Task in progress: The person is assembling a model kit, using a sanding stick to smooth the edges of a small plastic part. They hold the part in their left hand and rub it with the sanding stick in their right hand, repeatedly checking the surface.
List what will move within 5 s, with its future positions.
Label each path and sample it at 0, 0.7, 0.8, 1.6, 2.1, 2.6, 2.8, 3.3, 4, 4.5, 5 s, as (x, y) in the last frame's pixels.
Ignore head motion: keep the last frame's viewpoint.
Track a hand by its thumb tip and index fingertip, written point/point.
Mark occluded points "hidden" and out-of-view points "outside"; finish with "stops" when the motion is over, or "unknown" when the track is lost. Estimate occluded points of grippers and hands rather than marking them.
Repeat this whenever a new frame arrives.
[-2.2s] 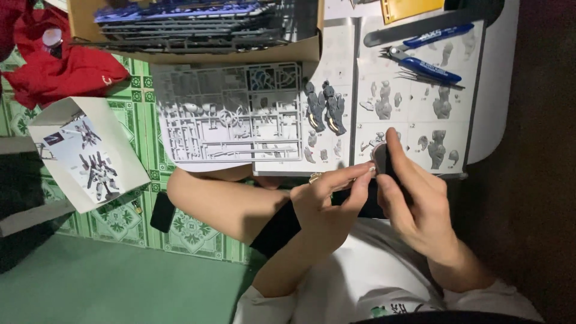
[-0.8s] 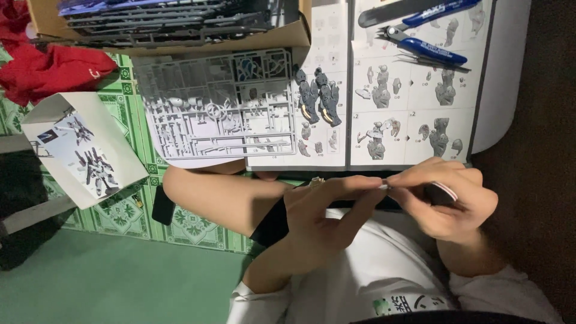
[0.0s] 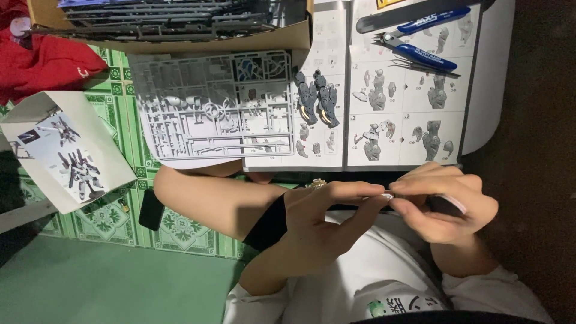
small white plastic model part: (387, 195) (383, 200) (384, 197) (366, 190) (366, 192) (365, 189) (369, 192) (372, 199) (374, 198) (387, 199) (378, 189)
black sanding stick with pink-white edge: (444, 205) (442, 210) (441, 221) (413, 237) (409, 239) (398, 210) (397, 208) (391, 209) (421, 192) (401, 191) (402, 188)
left hand: (382, 204)/(379, 192) (379, 205)/(374, 198) (375, 209)/(375, 198) (360, 198)/(354, 192) (356, 201)/(354, 195) (358, 185)/(366, 186) (360, 188)/(369, 189) (361, 198)/(369, 194) (363, 195)/(372, 192) (373, 202)/(383, 190) (369, 196)/(368, 184)
right hand: (391, 196)/(399, 183) (388, 199)/(392, 190) (389, 199)/(394, 194) (379, 237)/(385, 192) (378, 233)/(379, 195) (387, 212)/(400, 179) (387, 209)/(400, 178) (385, 208)/(395, 181) (398, 203)/(394, 186) (394, 192)/(394, 200) (392, 195)/(413, 153)

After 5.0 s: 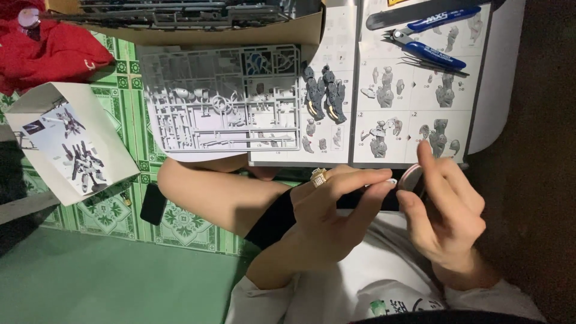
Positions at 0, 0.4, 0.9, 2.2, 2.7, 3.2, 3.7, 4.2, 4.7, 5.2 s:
small white plastic model part: (392, 181) (390, 175) (384, 172) (391, 188) (384, 176) (385, 187) (385, 182) (390, 171) (394, 163) (410, 154)
black sanding stick with pink-white edge: (414, 183) (408, 180) (407, 184) (444, 220) (458, 194) (458, 227) (450, 231) (411, 228) (443, 178) (476, 174)
left hand: (383, 188)/(383, 175) (378, 190)/(380, 175) (373, 185)/(377, 173) (394, 198)/(387, 190) (377, 187)/(378, 173) (374, 195)/(380, 185) (375, 192)/(381, 179) (374, 192)/(377, 178) (386, 167)/(386, 162) (405, 171)/(398, 140)
right hand: (403, 190)/(426, 147) (398, 183)/(417, 151) (398, 189)/(413, 156) (391, 187)/(406, 191) (416, 177)/(418, 182) (403, 195)/(404, 178) (407, 202)/(410, 175) (393, 210)/(388, 176) (400, 173)/(399, 153) (417, 159)/(421, 147)

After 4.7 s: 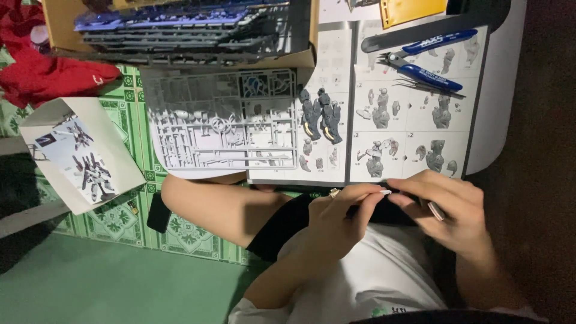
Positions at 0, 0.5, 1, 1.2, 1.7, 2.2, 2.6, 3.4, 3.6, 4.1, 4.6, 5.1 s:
small white plastic model part: (385, 192) (399, 186) (411, 220) (390, 242) (366, 256) (360, 266) (365, 260) (356, 245) (343, 240) (354, 244) (343, 246) (347, 242)
black sanding stick with pink-white edge: (432, 209) (463, 209) (484, 277) (469, 300) (443, 306) (437, 313) (411, 268) (390, 258) (428, 253) (415, 265) (389, 240) (380, 240)
left hand: (377, 194)/(377, 191) (395, 200)/(387, 171) (405, 233)/(406, 211) (389, 255)/(388, 232) (367, 267)/(355, 251) (351, 265)/(354, 263) (355, 254)/(360, 256) (366, 258)/(355, 245) (337, 243)/(351, 225) (345, 243)/(348, 248) (338, 252)/(338, 245) (343, 251)/(340, 244)
right hand: (390, 202)/(389, 181) (406, 191)/(410, 180) (418, 224)/(431, 219) (400, 248)/(412, 239) (375, 257)/(385, 252) (373, 267)/(379, 259) (376, 262)/(378, 266) (370, 243)/(360, 241) (382, 235)/(382, 232) (367, 243)/(369, 233) (381, 251)/(389, 218) (385, 233)/(373, 223)

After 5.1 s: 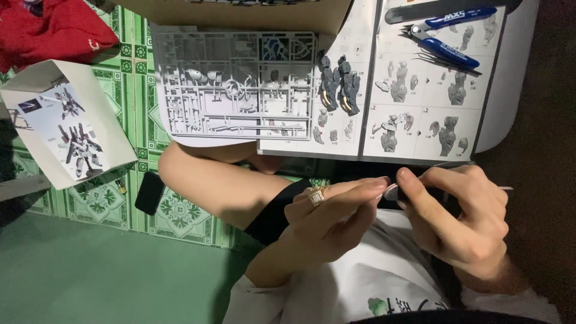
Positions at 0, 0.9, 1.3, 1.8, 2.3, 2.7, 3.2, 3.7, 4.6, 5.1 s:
left hand: (377, 198)/(378, 187) (377, 198)/(382, 187) (380, 201)/(386, 185) (381, 197)/(384, 189) (377, 203)/(382, 187) (376, 199)/(384, 186) (377, 186)/(381, 196) (379, 188)/(383, 198) stops
right hand: (414, 187)/(404, 175) (416, 191)/(412, 181) (420, 187)/(417, 178) (417, 186)/(415, 178) (417, 186)/(414, 175) (415, 184)/(414, 173) (416, 190)/(417, 176) (415, 188)/(412, 176) stops

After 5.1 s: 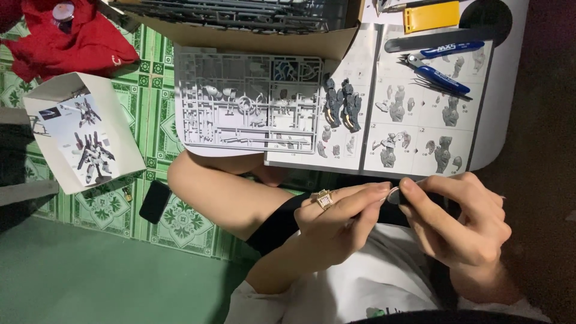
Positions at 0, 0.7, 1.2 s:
small white plastic model part: (388, 191) (389, 191) (395, 215)
black sanding stick with pink-white edge: (409, 197) (414, 196) (425, 216)
left hand: (382, 196)/(383, 202) (383, 195)/(383, 200) (382, 216)/(391, 209)
right hand: (411, 198)/(406, 184) (416, 197)/(412, 184) (420, 227)/(429, 193)

